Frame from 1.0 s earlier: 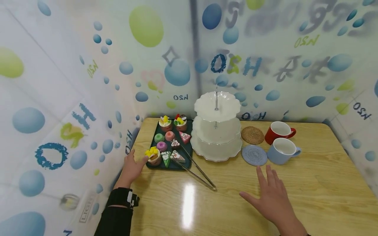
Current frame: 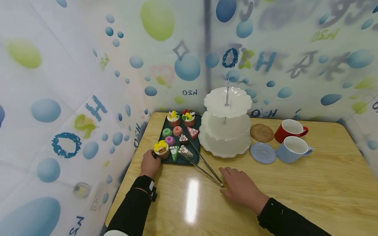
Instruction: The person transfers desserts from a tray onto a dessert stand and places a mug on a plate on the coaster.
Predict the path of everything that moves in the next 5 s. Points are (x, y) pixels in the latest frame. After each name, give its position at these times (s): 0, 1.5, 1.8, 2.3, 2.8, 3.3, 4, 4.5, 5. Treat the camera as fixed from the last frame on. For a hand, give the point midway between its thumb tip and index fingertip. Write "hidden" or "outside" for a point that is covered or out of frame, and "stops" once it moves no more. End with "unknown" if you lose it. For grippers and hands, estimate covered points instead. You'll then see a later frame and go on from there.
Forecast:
metal tongs: (203, 166) (195, 148) (208, 142) (208, 140) (207, 138) (207, 135) (195, 133) (193, 133) (192, 134)
light brown cake slice: (185, 151) (186, 142) (201, 136) hidden hidden hidden hidden hidden hidden
right hand: (225, 180) (206, 155) (218, 148) (224, 145) (222, 146) (219, 143) (209, 141) (204, 140) (202, 142)

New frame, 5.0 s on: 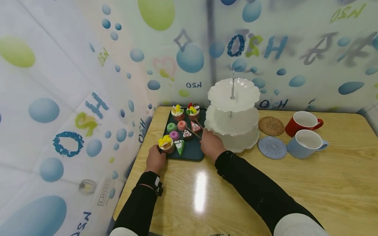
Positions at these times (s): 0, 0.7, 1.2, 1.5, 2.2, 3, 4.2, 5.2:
metal tongs: (197, 129) (200, 129) (207, 142) (225, 146) (256, 138) (253, 138) (190, 155) (188, 150)
pink cake slice: (196, 127) (197, 127) (199, 138) (216, 140) (250, 135) hidden hidden hidden
right hand: (207, 137) (211, 137) (220, 149) (237, 154) (265, 144) (258, 141) (202, 161) (200, 158)

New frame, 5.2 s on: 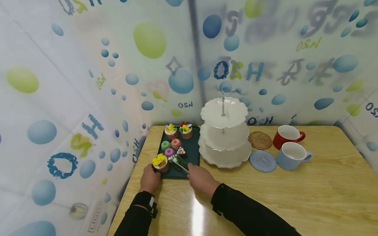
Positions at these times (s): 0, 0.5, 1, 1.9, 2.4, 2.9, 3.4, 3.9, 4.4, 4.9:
metal tongs: (181, 165) (198, 171) (225, 163) (223, 159) (227, 161) (216, 169) (197, 166) (185, 159) (185, 156) (188, 156)
green cake slice: (176, 161) (189, 164) (214, 156) stops
right hand: (193, 173) (210, 177) (234, 171) (233, 166) (236, 169) (227, 176) (209, 173) (196, 164) (196, 163) (199, 163)

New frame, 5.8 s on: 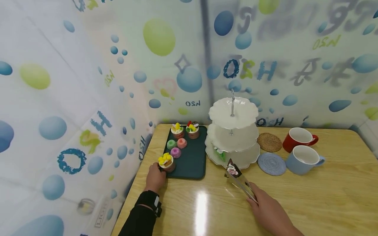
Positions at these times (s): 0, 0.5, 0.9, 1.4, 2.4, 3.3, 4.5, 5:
metal tongs: (241, 182) (256, 172) (246, 165) (244, 160) (244, 162) (215, 172) (177, 163) (177, 163)
dark chocolate cake slice: (233, 171) (249, 162) (239, 156) (236, 154) stops
right hand: (251, 191) (265, 183) (256, 171) (253, 168) (253, 168) (226, 177) (188, 165) (187, 167)

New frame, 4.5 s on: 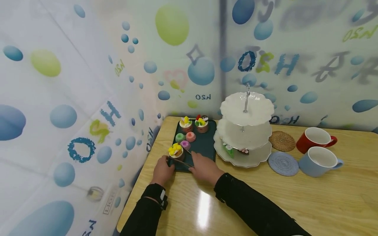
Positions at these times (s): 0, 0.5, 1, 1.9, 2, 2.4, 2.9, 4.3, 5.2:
metal tongs: (184, 158) (184, 158) (188, 157) (216, 139) (219, 137) (231, 136) (237, 134) (211, 151) (206, 132)
cupcake with yellow topping: (176, 152) (176, 152) (179, 150) (206, 126) (209, 125) (222, 124) (229, 123) (232, 126) (232, 126)
right hand: (195, 161) (195, 163) (199, 163) (227, 144) (230, 144) (240, 144) (248, 138) (222, 161) (214, 137)

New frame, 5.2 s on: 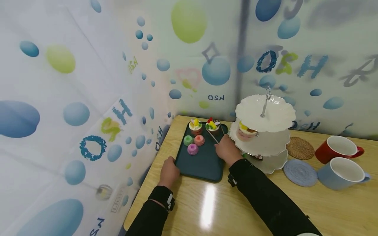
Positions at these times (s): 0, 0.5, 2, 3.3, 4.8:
metal tongs: (217, 134) (217, 133) (249, 170) (281, 145) (248, 158)
cupcake with mixed fruit topping: (213, 127) (214, 126) (242, 156) (273, 136) hidden
right hand: (226, 140) (226, 139) (257, 180) (291, 155) (257, 172)

